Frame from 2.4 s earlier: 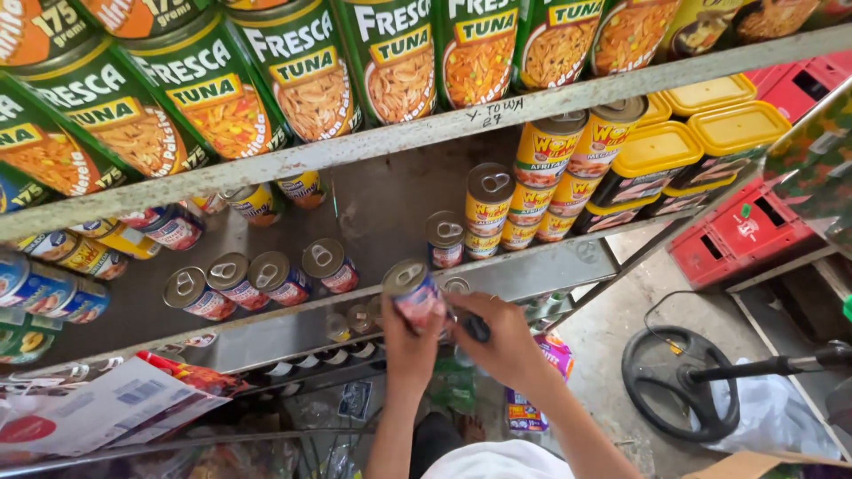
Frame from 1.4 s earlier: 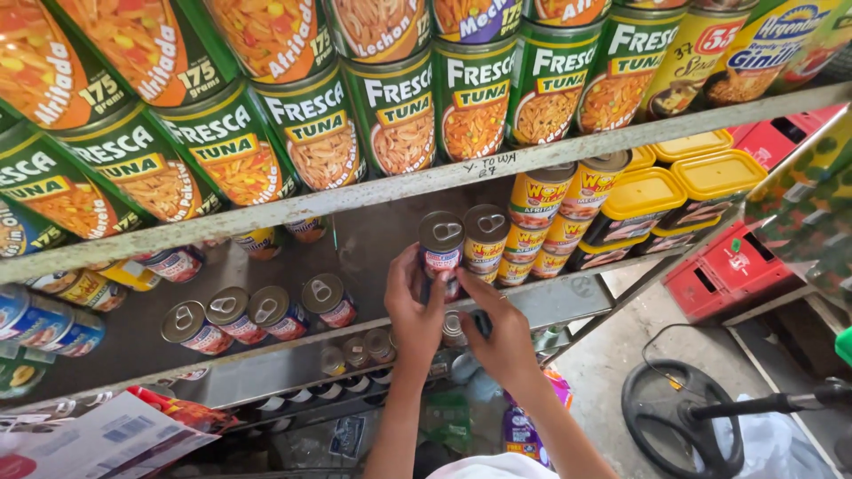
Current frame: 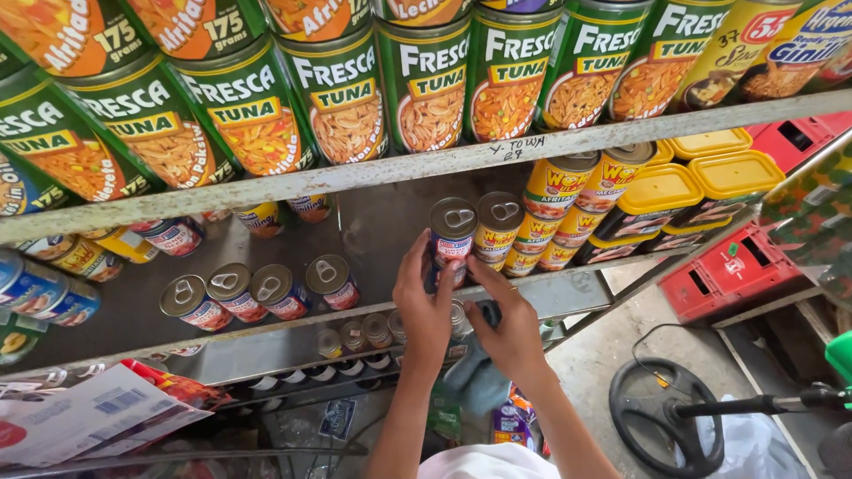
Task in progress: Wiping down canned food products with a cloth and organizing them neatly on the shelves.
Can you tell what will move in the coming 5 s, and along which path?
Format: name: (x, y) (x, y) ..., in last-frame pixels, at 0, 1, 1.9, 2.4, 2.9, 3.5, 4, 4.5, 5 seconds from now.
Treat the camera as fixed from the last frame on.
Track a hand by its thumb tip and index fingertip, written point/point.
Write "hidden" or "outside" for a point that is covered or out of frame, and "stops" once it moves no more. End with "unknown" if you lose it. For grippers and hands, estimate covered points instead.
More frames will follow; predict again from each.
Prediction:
small blue and red can: (332, 281) (332, 281) (332, 281) (323, 282) (348, 318) (413, 372) (420, 371) (437, 374) (441, 372)
gray-blue cloth: (477, 373) (470, 368) (383, 356) (337, 297) (342, 358) (425, 379) (450, 370) (457, 370) (465, 366)
left hand: (453, 262)/(428, 232) (445, 273)/(426, 250) (374, 345)/(371, 334) (318, 322)/(296, 288) (336, 345)/(301, 300) (436, 392)/(412, 345) (432, 390)/(408, 352) (458, 394)/(437, 354) (456, 390)/(435, 358)
right hand: (468, 308)/(475, 259) (465, 307)/(472, 258) (382, 350)/(380, 313) (312, 311)/(331, 255) (325, 345)/(344, 287) (420, 361)/(412, 329) (430, 401)/(446, 372) (443, 414)/(447, 380) (444, 400)/(456, 359)

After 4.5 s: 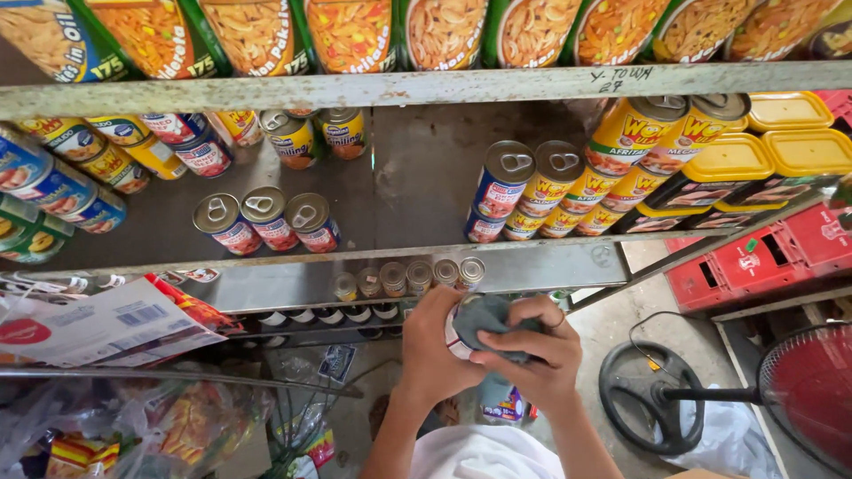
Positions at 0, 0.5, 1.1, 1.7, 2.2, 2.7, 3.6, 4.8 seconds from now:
small blue and red can: (467, 329) (473, 327) (454, 302) (439, 323) (439, 324) (455, 324) (478, 320) (512, 311)
gray-blue cloth: (493, 326) (502, 324) (519, 269) (449, 285) (448, 292) (475, 301) (495, 301) (521, 294)
left hand: (488, 350)/(471, 308) (487, 346)/(470, 311) (464, 294)/(459, 281) (416, 299)/(424, 288) (416, 301)/(431, 277) (420, 301)/(444, 286) (475, 303)/(478, 284) (534, 324)/(511, 293)
right hand: (472, 369)/(482, 334) (475, 355)/(494, 314) (531, 297)/(540, 251) (479, 316)/(459, 263) (468, 318)/(474, 259) (496, 289)/(467, 262) (520, 295)/(487, 263) (558, 294)/(517, 270)

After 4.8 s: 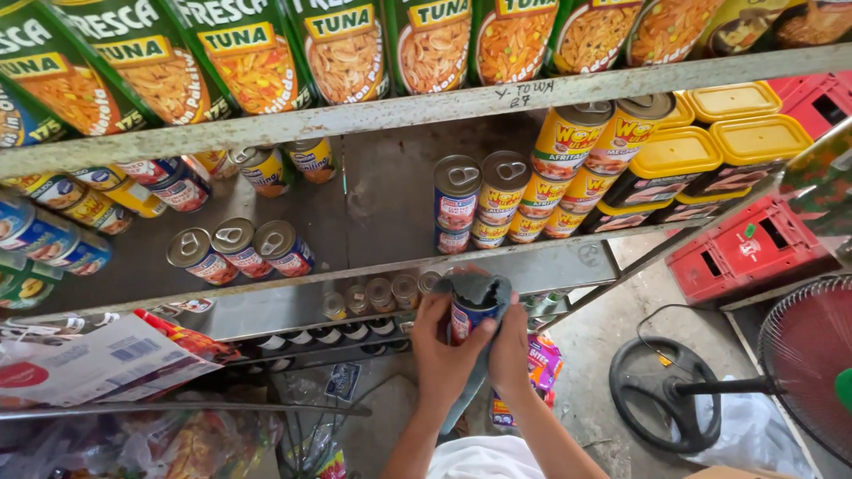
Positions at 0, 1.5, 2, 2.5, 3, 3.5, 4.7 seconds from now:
small blue and red can: (473, 313) (434, 315) (409, 315) (413, 313) (418, 308) (424, 306) (443, 301)
gray-blue cloth: (479, 295) (481, 306) (413, 337) (433, 334) (428, 332) (432, 327) (419, 326)
left hand: (492, 324)/(469, 296) (403, 301)/(430, 292) (383, 310)/(408, 300) (385, 306)/(418, 297) (394, 303)/(426, 290) (398, 305)/(423, 292) (418, 307)/(443, 295)
right hand: (514, 293)/(475, 273) (521, 286)/(498, 295) (446, 346)/(428, 317) (455, 345)/(439, 332) (445, 340)/(424, 323) (451, 333)/(442, 291) (451, 332)/(449, 324)

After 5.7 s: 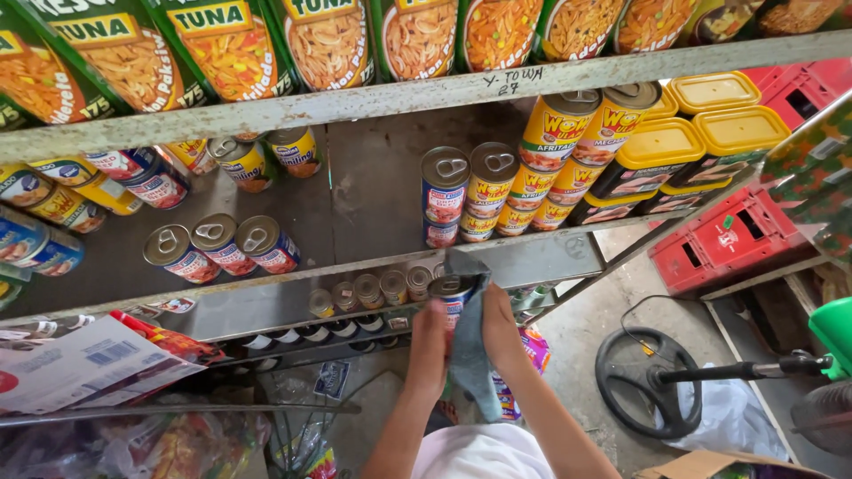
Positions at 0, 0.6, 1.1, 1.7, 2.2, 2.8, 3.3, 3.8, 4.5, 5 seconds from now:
small blue and red can: (449, 302) (450, 301) (453, 316) (421, 319) hidden hidden (420, 321) stops
gray-blue cloth: (471, 333) (465, 312) (474, 296) (488, 324) (410, 334) (411, 342) (412, 343) (416, 318) (410, 288) (428, 308)
left hand: (421, 302)/(456, 302) (427, 301)/(437, 289) (482, 324)/(449, 285) (408, 308)/(415, 279) (459, 360)/(428, 304) (456, 347)/(428, 302) (443, 333)/(416, 300) (432, 326)/(405, 306) (389, 299)/(419, 285) (387, 297)/(421, 289)
right hand: (490, 290)/(480, 279) (467, 311)/(483, 270) (490, 293)/(489, 276) (525, 268)/(508, 265) (412, 370)/(401, 318) (420, 351)/(408, 313) (434, 360)/(424, 332) (429, 316)/(422, 292) (422, 282)/(426, 284) (439, 297)/(448, 313)

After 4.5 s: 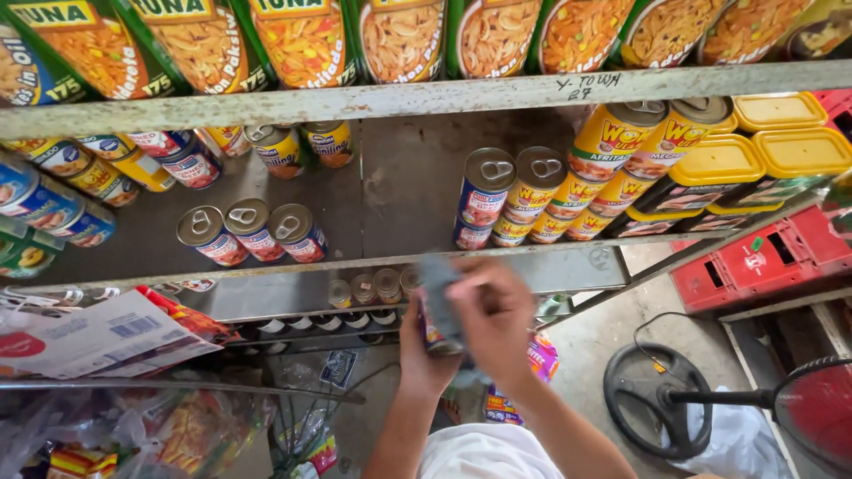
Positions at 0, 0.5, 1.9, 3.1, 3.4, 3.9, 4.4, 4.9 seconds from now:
small blue and red can: (439, 323) (441, 327) (434, 228) (437, 219) stops
small blue and red can: (297, 233) (297, 233) (297, 233) (297, 233) (297, 233) (297, 233) (298, 224) (339, 270)
gray-blue cloth: (442, 295) (454, 315) (462, 351) (462, 353) (472, 339) (364, 295) (301, 236) (333, 298)
left hand: (411, 300)/(443, 289) (410, 298)/(445, 293) (440, 251)/(420, 209) (432, 265)/(402, 238) (477, 350)/(475, 321) (339, 300)/(317, 275) (291, 268)/(274, 242) (348, 296)/(332, 238)
right hand: (455, 290)/(458, 292) (466, 305)/(474, 321) (452, 297)/(459, 238) (469, 284)/(472, 282) (490, 274)/(491, 290) (373, 258)/(386, 208) (265, 241)/(302, 195) (367, 250)/(379, 214)

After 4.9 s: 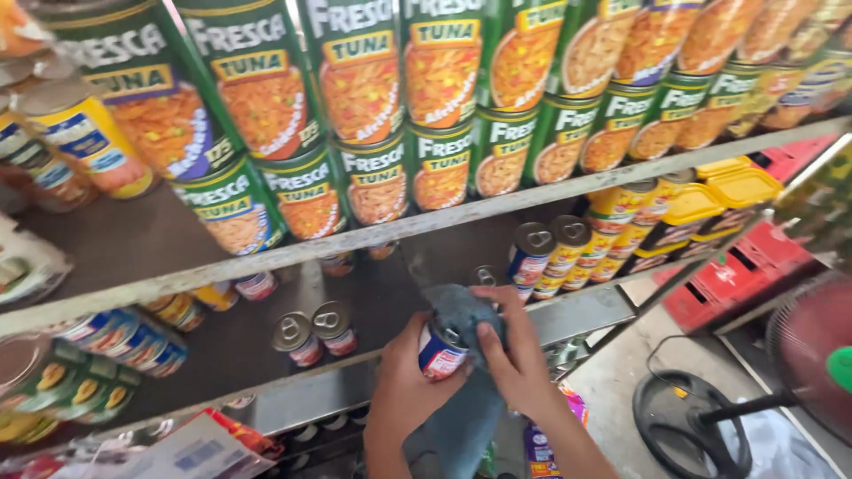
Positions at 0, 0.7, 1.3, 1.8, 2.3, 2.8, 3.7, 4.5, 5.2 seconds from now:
small blue and red can: (442, 349) (462, 361) (446, 350) (430, 357) (434, 357) (448, 355) (448, 369) (461, 369) (458, 373)
gray-blue cloth: (459, 373) (478, 340) (481, 345) (459, 376) (465, 369) (474, 361) (427, 332) stops
left hand: (466, 369)/(437, 322) (484, 367)/(469, 332) (467, 363)/(442, 323) (450, 375)/(419, 342) (456, 373)/(427, 336) (477, 374)/(444, 339) (419, 340)/(438, 324) (450, 345)/(447, 326) (441, 340)/(449, 326)
right hand: (480, 325)/(479, 294) (469, 381)/(466, 342) (462, 373)/(472, 336) (439, 382)/(428, 326) (458, 379)/(456, 345) (471, 338)/(473, 299) (467, 356)/(449, 317) (478, 332)/(468, 286) (473, 339)/(465, 294)

